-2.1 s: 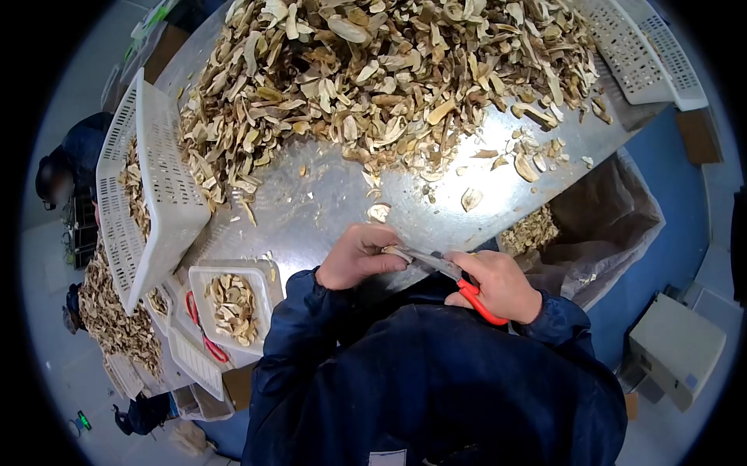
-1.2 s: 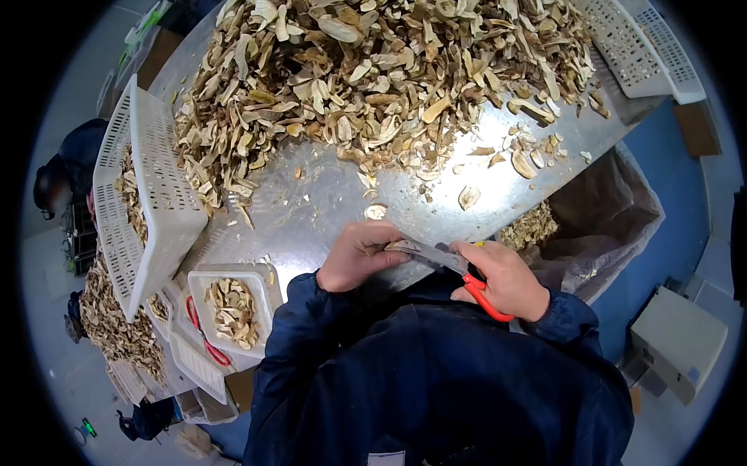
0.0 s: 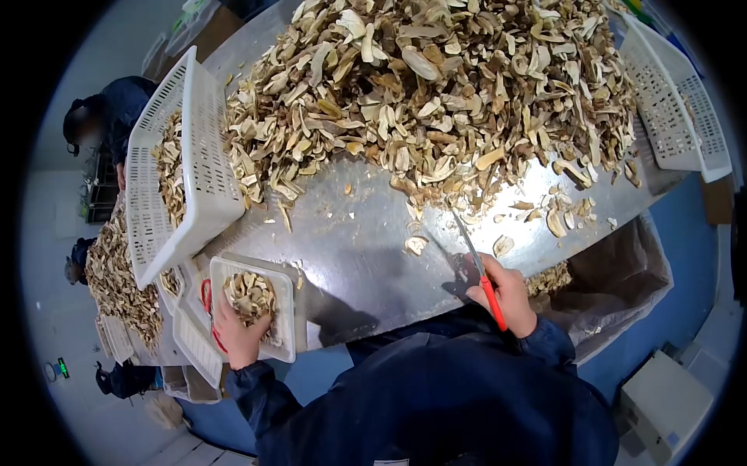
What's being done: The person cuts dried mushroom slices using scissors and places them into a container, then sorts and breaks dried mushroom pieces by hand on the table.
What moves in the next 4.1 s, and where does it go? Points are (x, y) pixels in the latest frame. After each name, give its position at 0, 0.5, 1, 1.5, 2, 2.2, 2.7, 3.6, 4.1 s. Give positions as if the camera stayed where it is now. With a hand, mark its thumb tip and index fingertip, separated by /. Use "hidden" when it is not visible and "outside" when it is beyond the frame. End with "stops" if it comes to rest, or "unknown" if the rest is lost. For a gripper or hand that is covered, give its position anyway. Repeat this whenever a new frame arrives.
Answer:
scissors with red and yellow handles: (482, 275) (476, 274) (477, 272) (474, 290) (495, 275) (494, 275) (496, 276) (494, 270) (494, 269)
small pale mushroom piece: hidden (401, 182) (417, 212) (432, 247) hidden hidden hidden hidden hidden
thin dried mushroom slice: hidden hidden hidden hidden hidden hidden (418, 205) (360, 215) hidden
left hand: (251, 313)/(226, 292) (408, 187)/(397, 179) (412, 220)/(418, 207) (425, 251)/(427, 246) (412, 204)/(410, 202) (423, 187)/(416, 170) (415, 205)/(415, 195) (365, 204)/(368, 203) (383, 207)/(380, 195)
right hand: (465, 296)/(475, 258) (460, 295)/(472, 257) (464, 294)/(479, 250) (463, 311)/(475, 273) (478, 291)/(489, 268) stops

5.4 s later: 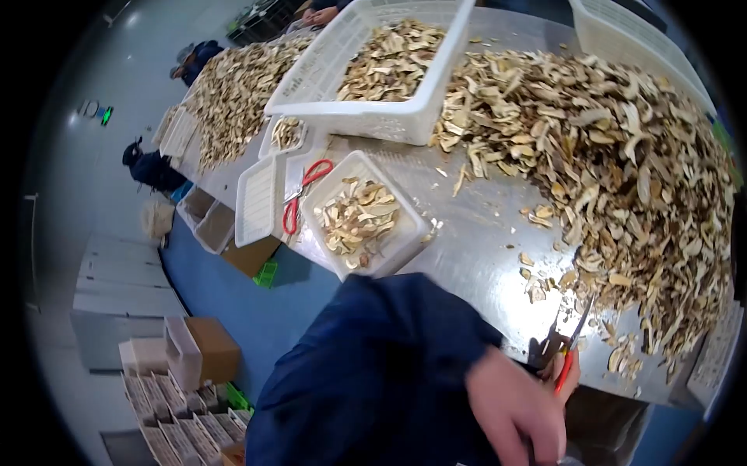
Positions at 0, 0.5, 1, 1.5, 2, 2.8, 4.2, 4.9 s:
scissors with red and yellow handles: (568, 351) (570, 348) (570, 349) (571, 370) (572, 360) (576, 358) (554, 347) (541, 348)
handful of dried mushroom pieces: hidden hidden hidden hidden hidden hidden (555, 255) (557, 297)
left hand: outside outside outside (563, 336)/(575, 330) (531, 259)/(536, 255) (549, 224)/(548, 215) (550, 256)/(557, 250) (557, 299)/(557, 293)
right hand: (558, 354)/(562, 342) (560, 350)/(565, 338) (561, 350)/(564, 338) (569, 360)/(581, 345) (574, 359)/(582, 339) (575, 357)/(584, 338) (540, 356)/(565, 339) (527, 359)/(562, 332)

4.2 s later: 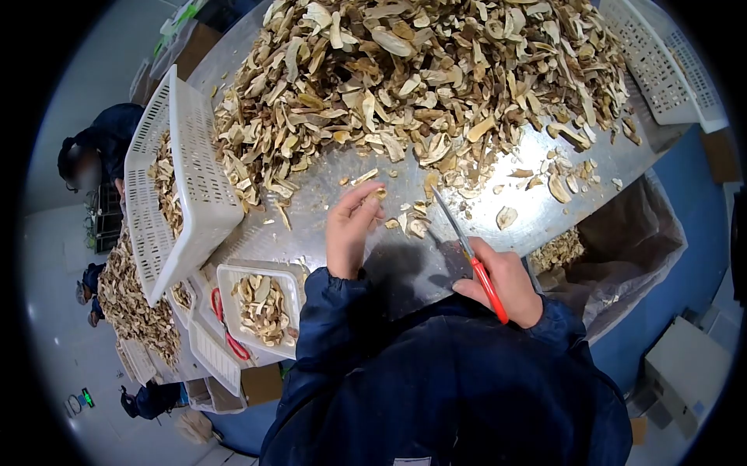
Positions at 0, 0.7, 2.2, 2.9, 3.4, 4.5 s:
scissors with red and yellow handles: (472, 256) (460, 270) (488, 236) (447, 263) (422, 264) (422, 264)
handful of dried mushroom pieces: (381, 193) (408, 231) (335, 207) (320, 203) (357, 200) (370, 204)
left hand: (375, 201)/(379, 187) (409, 232)/(404, 227) (324, 187)/(334, 185) (315, 185)/(326, 187) (356, 180)/(360, 188) (368, 180)/(381, 181)
right hand: (453, 288)/(467, 246) (444, 302)/(455, 245) (482, 248)/(466, 228) (440, 278)/(450, 259) (427, 247)/(432, 230) (421, 150)/(424, 159)

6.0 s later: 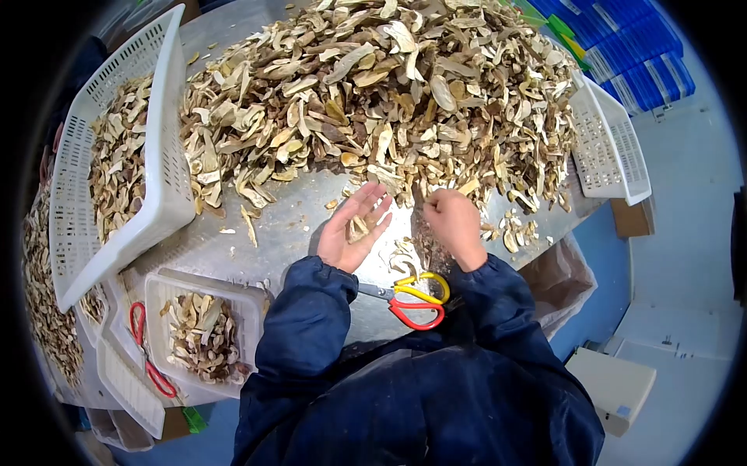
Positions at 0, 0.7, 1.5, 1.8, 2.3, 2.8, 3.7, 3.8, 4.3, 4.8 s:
handful of dried mushroom pieces: (358, 227) (362, 223) (371, 240) (364, 238) (369, 243) (367, 243) (353, 227) (339, 223) (337, 222) (356, 222)
left hand: (355, 202)/(370, 185) (351, 199)/(365, 186) (381, 213)/(382, 210) (367, 206)/(368, 203) (380, 217)/(383, 221) (377, 215)/(380, 206) (344, 200)/(353, 202) (327, 196)/(337, 199) (326, 197)/(330, 198) (345, 199)/(359, 187)
right hand: (424, 207)/(432, 206) (398, 193)/(407, 188) (389, 216)/(391, 221) (394, 221)/(394, 222) (397, 197)/(401, 185) (400, 223)/(402, 208) (411, 241)/(405, 238) (411, 206)/(409, 194) (398, 191)/(403, 196) (390, 174)/(407, 169)

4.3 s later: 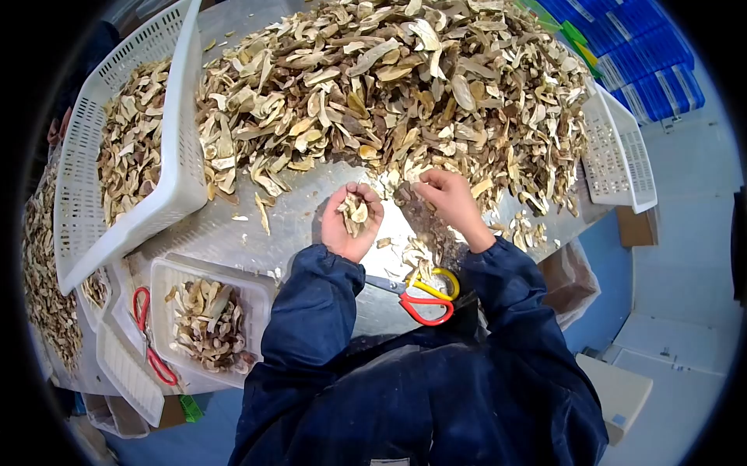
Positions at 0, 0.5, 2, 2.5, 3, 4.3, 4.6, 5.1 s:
handful of dried mushroom pieces: (354, 213) (372, 214) (358, 206) (363, 211) (338, 253) hidden hidden hidden
white dried mushroom slice: hidden hidden hidden (402, 172) (450, 207) (443, 261) (434, 269) hidden
left hand: (344, 189)/(348, 189) (363, 191)/(377, 180) (339, 185)/(349, 172) (342, 184)/(357, 183) (313, 225)/(330, 214) (446, 268)/(447, 273) (427, 254)/(430, 264) (395, 212)/(418, 216)
right hand: (415, 186)/(419, 191) (408, 169)/(424, 165) (391, 186)/(391, 185) (416, 178)/(415, 186) (455, 211)/(450, 214) (447, 248)/(448, 260) (440, 237)/(439, 250) (426, 189)/(436, 188)

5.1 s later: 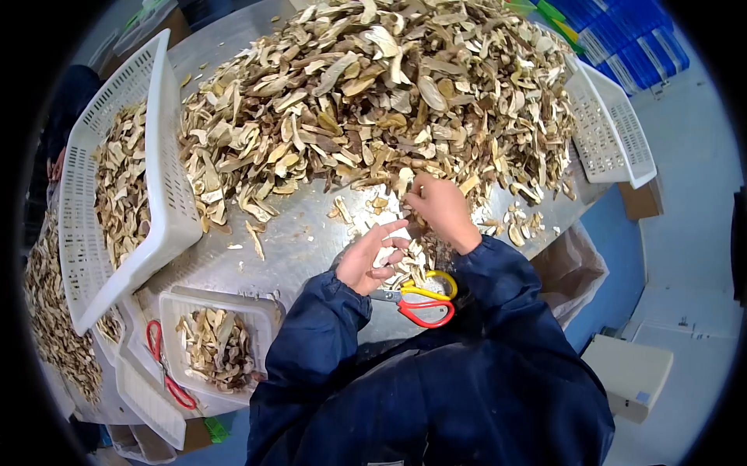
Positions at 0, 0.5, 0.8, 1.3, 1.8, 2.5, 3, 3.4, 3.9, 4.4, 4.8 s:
handful of pale mushroom slices: hidden (381, 256) (378, 250) (376, 252) (375, 251) (374, 250) (375, 237) (379, 240) (394, 250) (372, 254) (367, 255)
left hand: (379, 224)/(404, 225) (386, 230)/(405, 233) (365, 220)/(380, 207) (367, 218)/(389, 217) (357, 217)/(385, 214) (348, 216)/(386, 208) (391, 234)/(391, 226) (396, 240)/(396, 235) (408, 255)/(399, 244) (362, 222)/(376, 216) (362, 222)/(377, 217)
right hand: (410, 196)/(420, 193) (407, 196)/(414, 194) (395, 192)/(398, 189) (400, 201)/(398, 207) (393, 193)/(399, 190) (389, 228)/(386, 223) (400, 236)/(397, 237) (408, 238)/(407, 240) (408, 242)/(405, 241) (404, 230)/(401, 215) (406, 187)/(410, 187)

